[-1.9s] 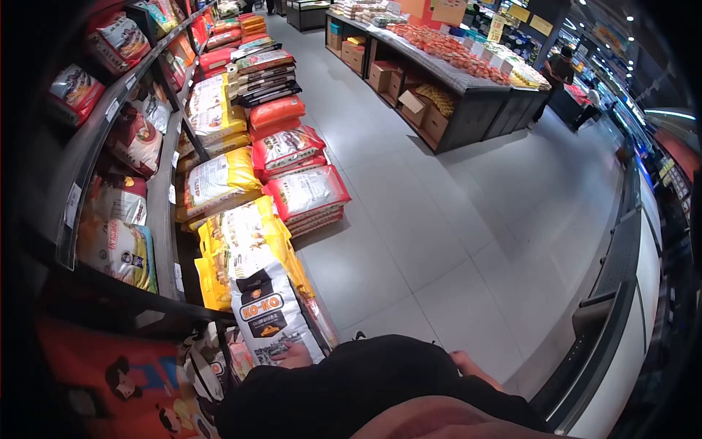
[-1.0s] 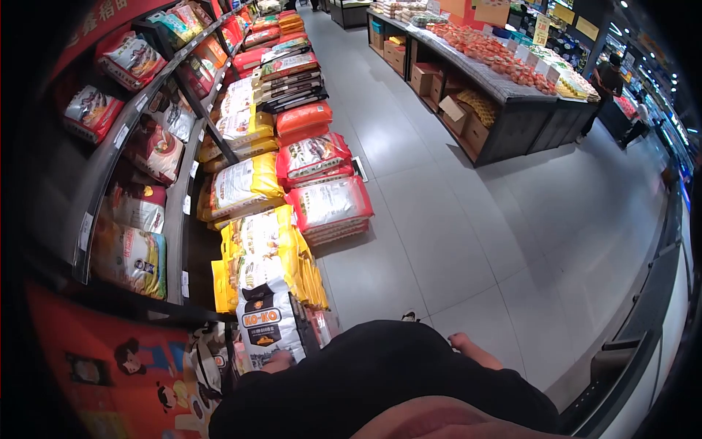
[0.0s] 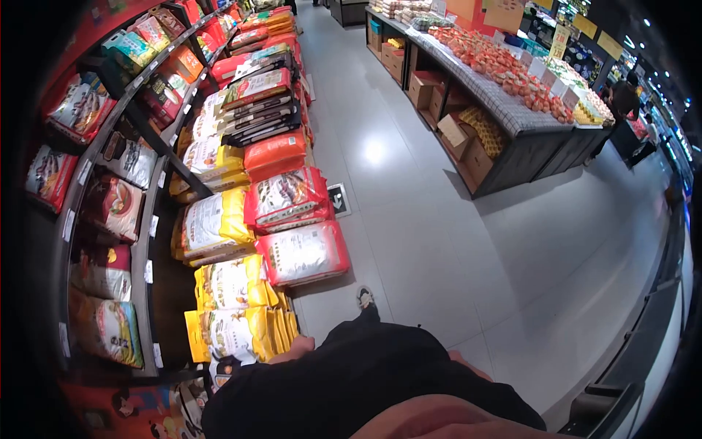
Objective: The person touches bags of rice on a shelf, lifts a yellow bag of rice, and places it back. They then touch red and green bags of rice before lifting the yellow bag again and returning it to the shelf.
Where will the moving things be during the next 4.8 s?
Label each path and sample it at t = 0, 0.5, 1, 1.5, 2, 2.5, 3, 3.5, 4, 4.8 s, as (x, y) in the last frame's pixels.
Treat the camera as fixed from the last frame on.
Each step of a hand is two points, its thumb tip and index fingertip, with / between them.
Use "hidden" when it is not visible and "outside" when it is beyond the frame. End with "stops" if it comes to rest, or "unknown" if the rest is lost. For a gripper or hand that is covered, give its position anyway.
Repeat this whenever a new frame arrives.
left hand: (311, 337)/(307, 339) (314, 235)/(308, 236) (307, 286)/(306, 296) (345, 164)/(340, 168) (334, 140)/(329, 144) (282, 64)/(277, 63) (275, 75)/(267, 76) (265, 75)/(258, 79) (261, 76)/(250, 79) (260, 62)/(250, 65)
right hand: (439, 357)/(443, 358) (434, 255)/(435, 257) (444, 262)/(449, 268) (432, 180)/(433, 184) (447, 204)/(450, 209) (421, 144)/(422, 149) (392, 112)/(393, 116) (342, 71)/(345, 74) (270, 50)/(267, 49) (273, 59)/(267, 58)

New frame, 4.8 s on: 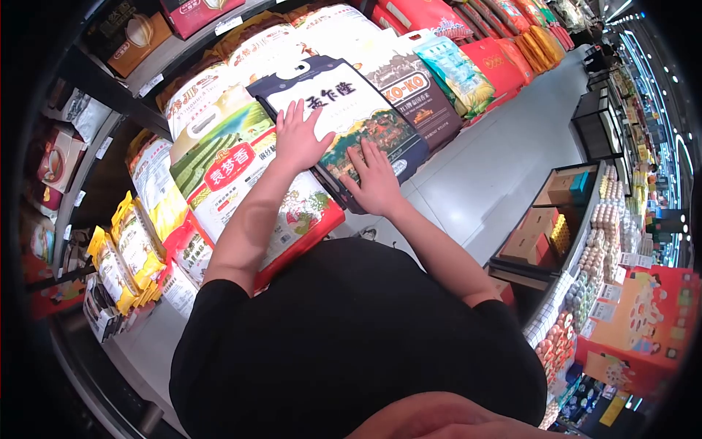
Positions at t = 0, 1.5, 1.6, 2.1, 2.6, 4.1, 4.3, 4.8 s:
navy and white rice bag: (342, 126) (367, 141) (368, 142) (366, 143) (366, 141) (379, 140) (380, 141) (412, 121)
left hand: (331, 134)/(318, 108) (333, 104)/(311, 96) (333, 104)/(311, 96) (334, 104)/(311, 95) (337, 103)/(315, 92) (326, 94)/(317, 97) (321, 100)/(312, 105) (365, 75)/(355, 84)
right hand: (345, 178)/(353, 147) (410, 181)/(406, 179) (412, 181)/(407, 179) (410, 181)/(405, 177) (409, 183)/(403, 180) (441, 173)/(429, 174) (445, 164)/(435, 168) (470, 145)/(464, 147)

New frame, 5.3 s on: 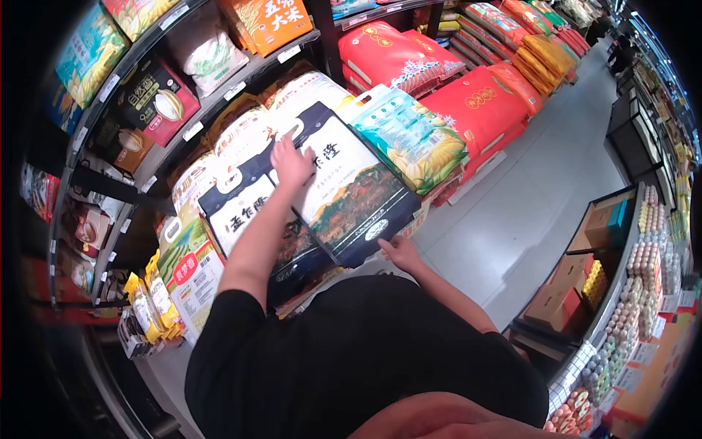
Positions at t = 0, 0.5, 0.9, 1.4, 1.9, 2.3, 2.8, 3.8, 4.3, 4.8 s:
left hand: (309, 149)/(293, 133) (334, 179)/(312, 160) (331, 182)/(311, 162) (327, 185)/(308, 165) (330, 187)/(312, 166) (332, 186)/(317, 168) (377, 202)/(363, 186) (478, 197)/(473, 193) (492, 179)/(486, 179) (525, 152)/(518, 150)
right hand: (379, 244)/(389, 248) (379, 220)/(383, 197) (380, 222)/(384, 199) (406, 322)/(415, 316) (403, 375)/(407, 378) (443, 342)/(442, 342) (467, 353)/(465, 355) (529, 284)/(527, 287) (536, 269)/(534, 274) (573, 225)/(570, 228)

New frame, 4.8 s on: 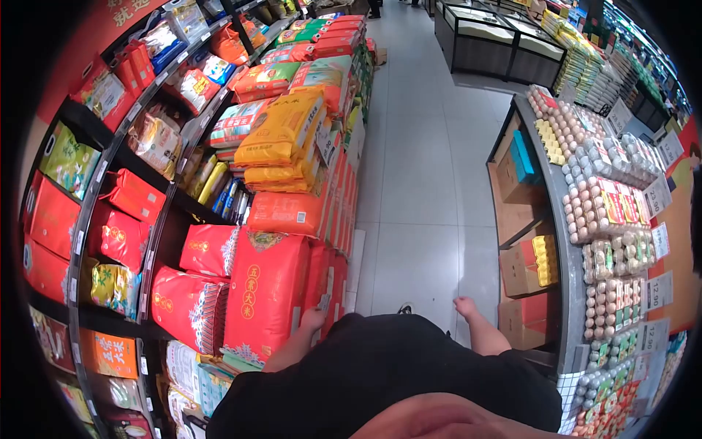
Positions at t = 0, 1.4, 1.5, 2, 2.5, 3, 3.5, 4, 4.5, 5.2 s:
left hand: (323, 310)/(319, 309) (268, 149)/(278, 150) (266, 146)/(276, 146) (265, 140)/(274, 142) (262, 161)/(268, 167) (261, 151)/(268, 156) (260, 159)/(267, 166) stops
right hand: (453, 300)/(454, 301) (430, 200)/(431, 204) (420, 182)/(421, 185) (342, 91)/(345, 90) (300, 92)/(307, 99) (305, 98)/(310, 102) (303, 92)/(308, 93) (304, 92)/(309, 92) unknown

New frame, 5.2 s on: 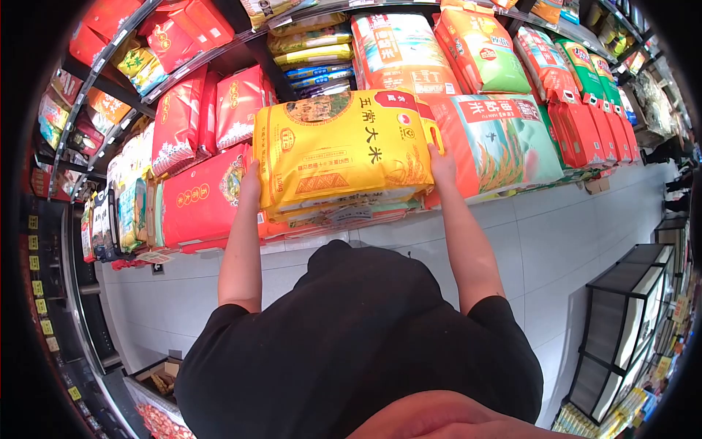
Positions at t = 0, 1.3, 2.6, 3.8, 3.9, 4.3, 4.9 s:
yellow rice bag: (346, 148) (344, 148) (346, 154) (361, 140) stops
left hand: (256, 161)/(268, 163) (255, 157)/(265, 162) (297, 108)/(291, 105) (296, 129)/(293, 121) (335, 164)/(331, 151) (470, 266)/(474, 254) (510, 252)/(509, 245)

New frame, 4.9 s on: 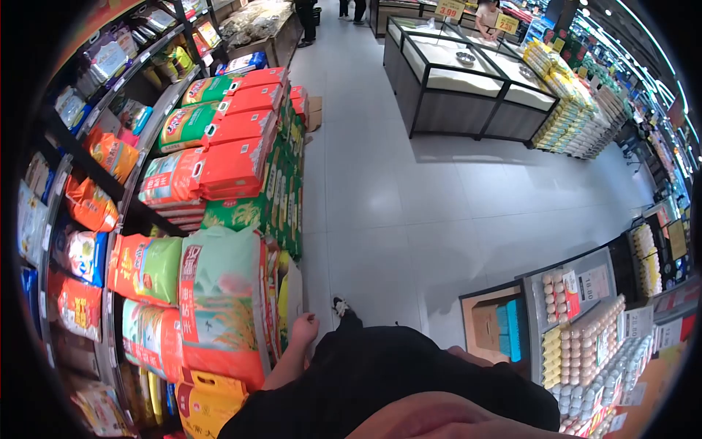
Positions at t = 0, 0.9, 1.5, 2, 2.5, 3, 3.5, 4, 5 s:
left hand: (317, 320)/(313, 315) (292, 292)/(289, 298) (315, 189)/(311, 194) (311, 217)/(307, 225) (293, 131)/(291, 137) (286, 162)/(286, 169) (299, 78)/(295, 80) (274, 75)/(263, 76) (247, 91)/(237, 94)
right hand: (440, 353)/(442, 354) (431, 293)/(437, 297) (405, 165)/(406, 170) (420, 194)/(423, 197) (360, 109)/(362, 111) (395, 135)/(401, 140) (362, 88)/(364, 92) (386, 112)/(390, 116) (263, 72)/(256, 71)

